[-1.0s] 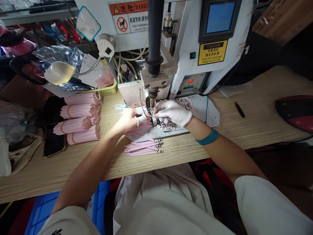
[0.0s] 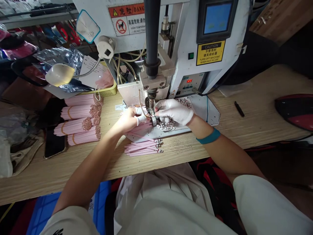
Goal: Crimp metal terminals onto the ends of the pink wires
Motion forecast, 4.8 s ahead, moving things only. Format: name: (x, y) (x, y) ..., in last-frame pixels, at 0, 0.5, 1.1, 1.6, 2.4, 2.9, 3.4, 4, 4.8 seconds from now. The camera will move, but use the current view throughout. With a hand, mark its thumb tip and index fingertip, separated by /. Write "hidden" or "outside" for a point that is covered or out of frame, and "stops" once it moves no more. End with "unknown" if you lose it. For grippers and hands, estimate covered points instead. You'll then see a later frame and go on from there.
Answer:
pink wire: (146, 121) (147, 124) (149, 125) (148, 136) hidden hidden hidden hidden hidden
metal terminal: (154, 115) (155, 122) (156, 123) (159, 136) hidden hidden hidden hidden hidden
metal terminal: hidden hidden hidden hidden hidden (159, 110) (153, 115) stops
right hand: (156, 113)/(158, 110) (156, 118)/(160, 122) (157, 121)/(161, 125) (164, 122)/(167, 126) (161, 109)/(159, 110) (161, 111)/(160, 111) (155, 115)/(155, 112) stops

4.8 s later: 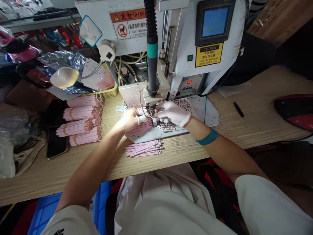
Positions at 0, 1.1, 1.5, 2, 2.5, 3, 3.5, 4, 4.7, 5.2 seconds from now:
metal terminal: hidden (160, 108) (157, 111) (154, 115) (154, 115) (154, 115) (153, 118) hidden hidden hidden
left hand: (148, 119)/(147, 122) (141, 117)/(144, 117) (147, 118)/(147, 119) (150, 119)/(148, 122) (149, 119)/(148, 122) (148, 120)/(146, 121) (148, 122)/(146, 123) (143, 126)/(146, 126) (149, 119)/(147, 122) (151, 119)/(149, 122)
right hand: (154, 117)/(156, 112) (161, 108)/(161, 109) (158, 112)/(158, 110) (155, 115)/(155, 111) (155, 115)/(155, 111) (156, 115)/(156, 110) (162, 108)/(161, 107) (165, 116)/(163, 116) (156, 116)/(155, 113) (154, 116)/(155, 112)

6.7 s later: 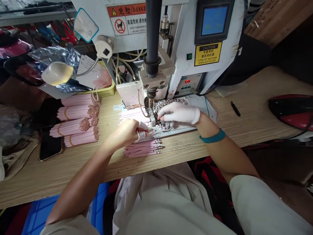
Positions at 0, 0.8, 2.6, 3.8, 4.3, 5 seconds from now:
metal terminal: hidden (158, 109) (153, 115) hidden hidden hidden
left hand: (144, 131)/(145, 132) (139, 119)/(142, 120) unknown
right hand: (162, 118)/(159, 119) (158, 110)/(157, 109) (153, 115)/(155, 109) (154, 114)/(157, 111) (153, 115)/(154, 112) (153, 116)/(155, 112)

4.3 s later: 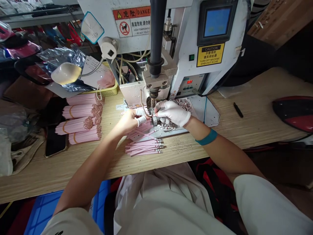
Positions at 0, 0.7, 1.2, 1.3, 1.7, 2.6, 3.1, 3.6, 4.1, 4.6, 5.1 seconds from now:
pink wire: (146, 118) (147, 118) (147, 117) (146, 118) (150, 137) hidden hidden hidden hidden hidden hidden
metal terminal: (155, 115) (155, 115) (155, 115) (154, 116) (161, 139) hidden hidden hidden hidden hidden hidden
metal terminal: hidden hidden hidden hidden hidden (160, 107) (155, 114) stops
left hand: (149, 119)/(147, 122) (146, 119)/(146, 121) (147, 119)/(145, 122) (148, 120)/(145, 123) (147, 139)/(150, 138) (140, 122)/(144, 123) (150, 119)/(148, 122) (149, 119)/(148, 121) stops
right hand: (155, 115)/(156, 112) (155, 115)/(156, 112) (155, 115)/(158, 111) (159, 111)/(160, 108) (165, 113)/(162, 113) (162, 109)/(160, 108) (157, 114)/(156, 110) stops

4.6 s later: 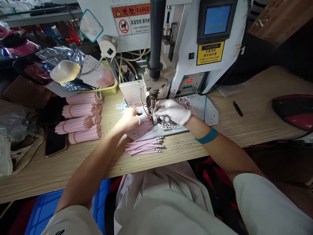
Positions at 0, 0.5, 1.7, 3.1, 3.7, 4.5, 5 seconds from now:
pink wire: hidden hidden hidden (147, 116) (147, 116) (147, 133) hidden
metal terminal: hidden hidden hidden (155, 114) (155, 114) (157, 131) hidden
left hand: (148, 118)/(146, 120) (147, 118)/(147, 119) (143, 122)/(145, 124) (149, 118)/(147, 120) (149, 118)/(148, 120) (144, 136)/(146, 134) (141, 123)/(142, 122)
right hand: (155, 114)/(156, 110) (155, 114)/(157, 109) (160, 111)/(160, 111) (155, 114)/(157, 111) (156, 115)/(157, 110) (170, 129)/(167, 131) (167, 112)/(162, 113)

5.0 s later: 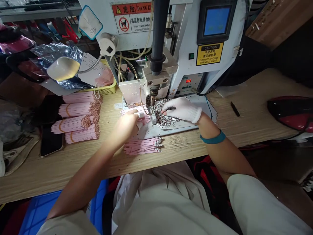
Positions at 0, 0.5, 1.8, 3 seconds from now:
metal terminal: hidden (161, 110) (154, 113) hidden
left hand: (140, 122)/(141, 122) (140, 118)/(143, 120) (147, 117)/(145, 119) (140, 121)/(142, 119)
right hand: (166, 112)/(161, 113) (160, 113)/(162, 110) (154, 113)/(156, 110) (167, 108)/(164, 109)

